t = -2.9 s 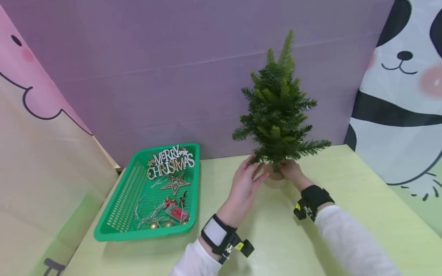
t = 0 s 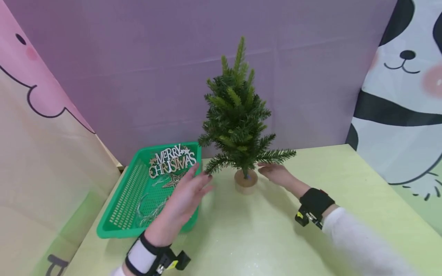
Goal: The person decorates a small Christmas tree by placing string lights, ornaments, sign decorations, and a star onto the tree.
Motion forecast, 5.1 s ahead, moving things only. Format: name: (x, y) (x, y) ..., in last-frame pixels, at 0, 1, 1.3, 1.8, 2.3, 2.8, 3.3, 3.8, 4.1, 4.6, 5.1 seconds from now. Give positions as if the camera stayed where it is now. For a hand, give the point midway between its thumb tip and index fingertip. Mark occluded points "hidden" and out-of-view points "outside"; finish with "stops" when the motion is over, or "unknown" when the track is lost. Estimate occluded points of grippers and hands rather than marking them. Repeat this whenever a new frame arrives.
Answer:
clear string lights with red battery box: (149, 210) (149, 210) (170, 212) (168, 211) (163, 206) (164, 194) (170, 174) (176, 165) (172, 155) (159, 134) (187, 155)
left hand: (203, 168) (165, 211) (165, 211) (161, 213) (163, 207) (166, 192) (167, 169) (168, 161) (160, 153) (150, 130) (186, 155)
right hand: (259, 172) (265, 179) (260, 183) (260, 185) (256, 185) (252, 186) (203, 196) (179, 204) (176, 200) (178, 190) (239, 185)

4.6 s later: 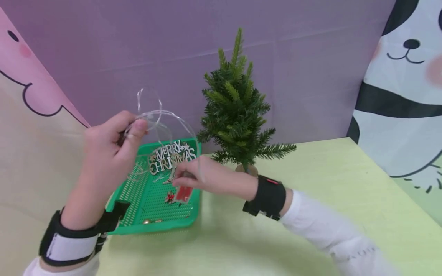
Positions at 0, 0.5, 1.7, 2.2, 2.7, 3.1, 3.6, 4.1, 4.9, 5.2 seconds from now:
clear string lights with red battery box: (152, 130) (184, 151) (256, 187) (252, 183) (251, 181) (256, 180) (267, 188) (272, 188) (297, 183) (318, 176)
left hand: (147, 127) (184, 152) (256, 185) (253, 178) (249, 177) (253, 178) (266, 178) (255, 183) (246, 177) (234, 176)
right hand: (177, 186) (238, 181) unknown

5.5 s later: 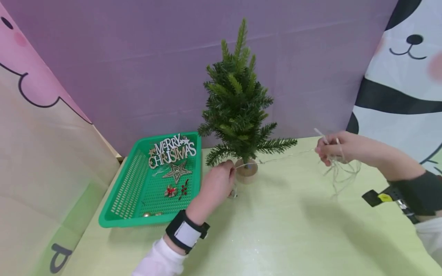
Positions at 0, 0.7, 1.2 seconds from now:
clear string lights with red battery box: (334, 162) (362, 125) hidden
left hand: (237, 170) (252, 164) unknown
right hand: (319, 153) (358, 103) unknown

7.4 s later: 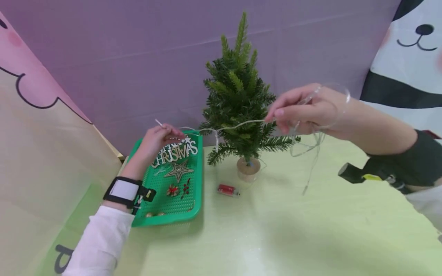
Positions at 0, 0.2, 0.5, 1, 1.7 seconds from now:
clear string lights with red battery box: (297, 126) (322, 125) (344, 119) (370, 100) (332, 81)
left hand: (177, 131) (182, 139) (194, 149) (219, 160) (256, 141)
right hand: (273, 120) (296, 115) (325, 105) (365, 70) (334, 46)

